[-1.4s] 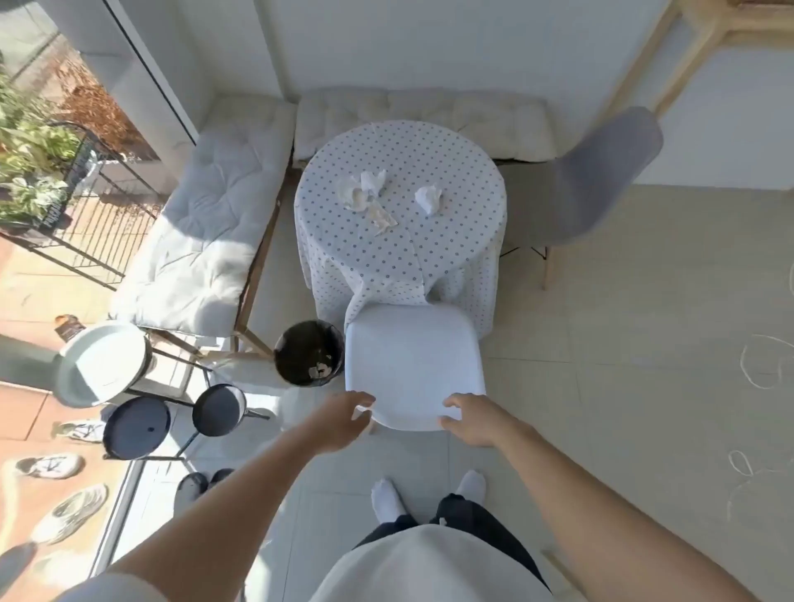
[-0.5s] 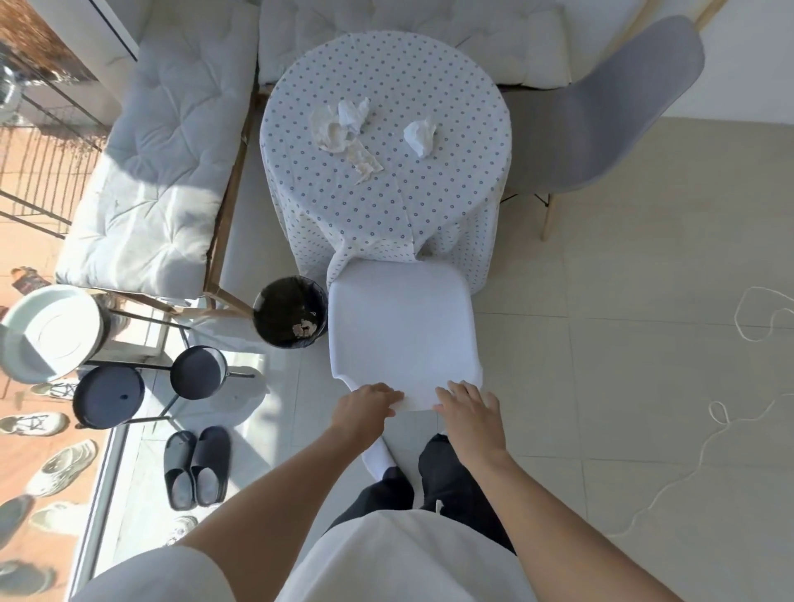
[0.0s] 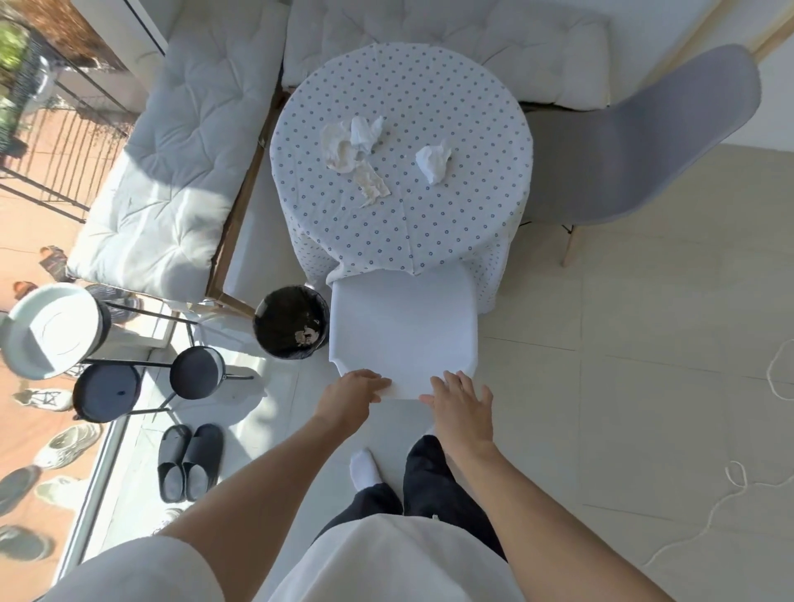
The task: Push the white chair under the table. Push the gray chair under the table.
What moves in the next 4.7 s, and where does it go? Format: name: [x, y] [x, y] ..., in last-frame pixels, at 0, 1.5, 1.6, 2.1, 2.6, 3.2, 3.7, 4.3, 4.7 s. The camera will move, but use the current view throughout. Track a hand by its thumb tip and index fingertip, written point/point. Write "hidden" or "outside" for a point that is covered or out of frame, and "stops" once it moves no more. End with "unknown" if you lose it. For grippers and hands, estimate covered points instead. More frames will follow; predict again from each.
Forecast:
white chair: [403, 329] [498, 264] stops
gray chair: [627, 151] [627, 151] [627, 151] [627, 151] [627, 151] [627, 151] [627, 151] [627, 151] [612, 144]
left hand: [361, 393]/[389, 378] [444, 228]/[440, 230] [466, 213]/[462, 217] [668, 167]/[658, 168] [773, 119]/[748, 122] [739, 62]/[719, 71] [711, 83]/[696, 91] [747, 89]/[728, 98] [764, 85]/[729, 103]
right hand: [430, 401]/[437, 391] [519, 245]/[523, 243] [548, 237]/[549, 231] [773, 202]/[764, 194] outside outside [757, 56]/[732, 57] [781, 62]/[735, 69] [766, 67]/[729, 76]

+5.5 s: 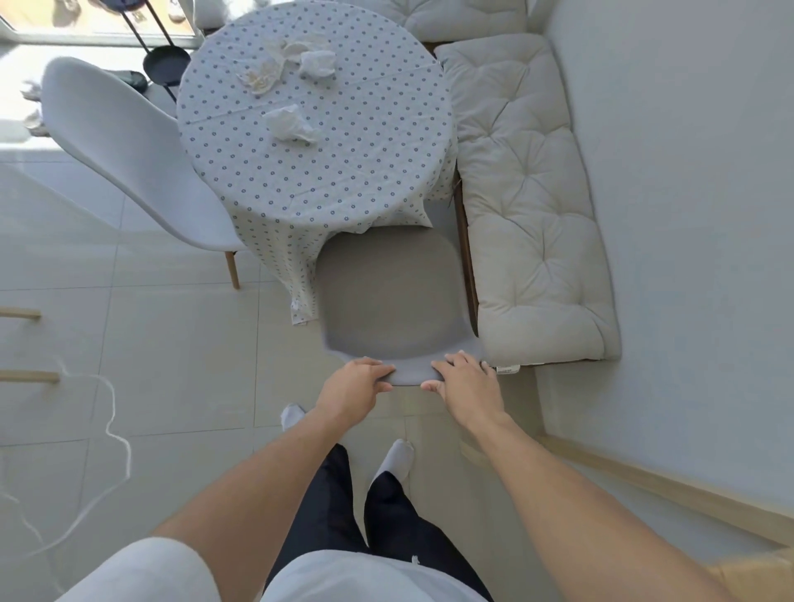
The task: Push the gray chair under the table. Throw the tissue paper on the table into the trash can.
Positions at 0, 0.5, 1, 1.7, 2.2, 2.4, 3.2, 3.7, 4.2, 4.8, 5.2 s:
gray chair: [395, 304] [383, 271] [381, 252] [344, 249] stops
left hand: [388, 381]/[391, 367] [362, 319]/[366, 308] [358, 292]/[363, 281] [219, 179]/[235, 175] outside/[1, 79] outside outside outside outside [224, 57]/[255, 38] [241, 80]/[260, 77]
right hand: [423, 381]/[435, 369] [399, 320]/[411, 319] [397, 291]/[407, 285] [297, 193]/[322, 184] [161, 100]/[194, 90] [126, 74]/[159, 70] [64, 66]/[106, 71] [53, 49]/[102, 66] [144, 35]/[196, 61] [248, 94]/[291, 101] [269, 119]/[285, 121]

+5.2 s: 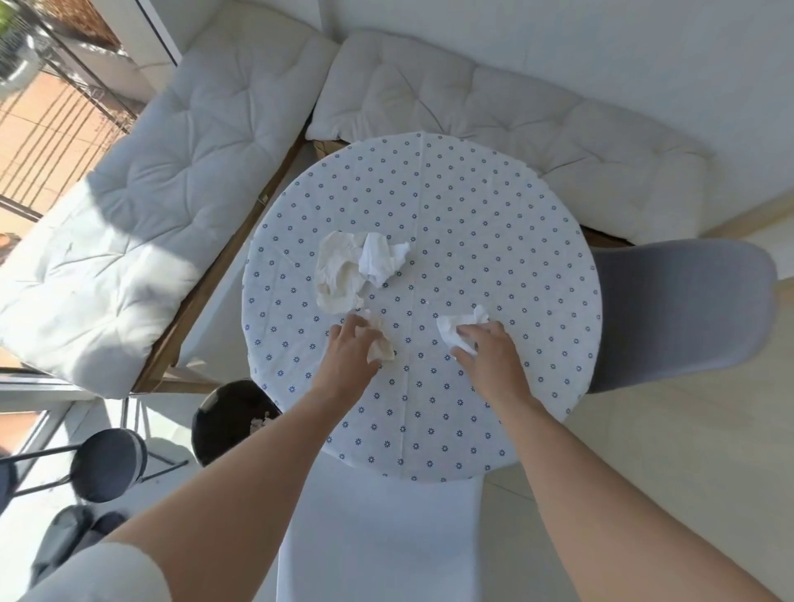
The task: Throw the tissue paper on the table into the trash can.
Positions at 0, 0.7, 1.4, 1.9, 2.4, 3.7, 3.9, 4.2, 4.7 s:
small stained tissue: [377, 341] [383, 376] [299, 415] [153, 459] [108, 465] hidden hidden hidden hidden
crumpled white tissue: [459, 329] [446, 349] [361, 369] [196, 414] [149, 446] hidden hidden hidden hidden
left hand: [376, 363]/[382, 337] [371, 371]/[382, 368] [281, 414]/[297, 410] [131, 470]/[148, 461] [108, 489]/[107, 470] [126, 406]/[132, 381] [190, 357]/[191, 333] [301, 309]/[283, 271] [343, 285]/[346, 273]
right hand: [457, 351]/[460, 332] [443, 365]/[440, 339] [368, 380]/[364, 369] [207, 421]/[201, 415] [153, 447]/[156, 438] [243, 370]/[258, 344] [319, 320]/[336, 301] [369, 280]/[383, 250] [384, 273]/[381, 258]

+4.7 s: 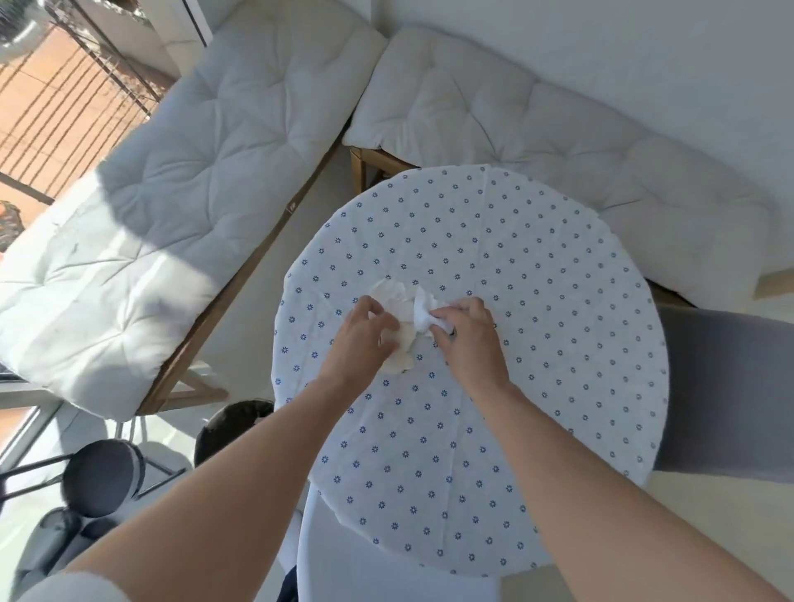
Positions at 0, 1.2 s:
large cream tissue: [395, 323] [149, 482]
pointed white tissue: [429, 313] [194, 480]
left hand: [391, 344]/[396, 331] [132, 511]/[142, 507]
right hand: [437, 332]/[435, 314] [208, 483]/[215, 485]

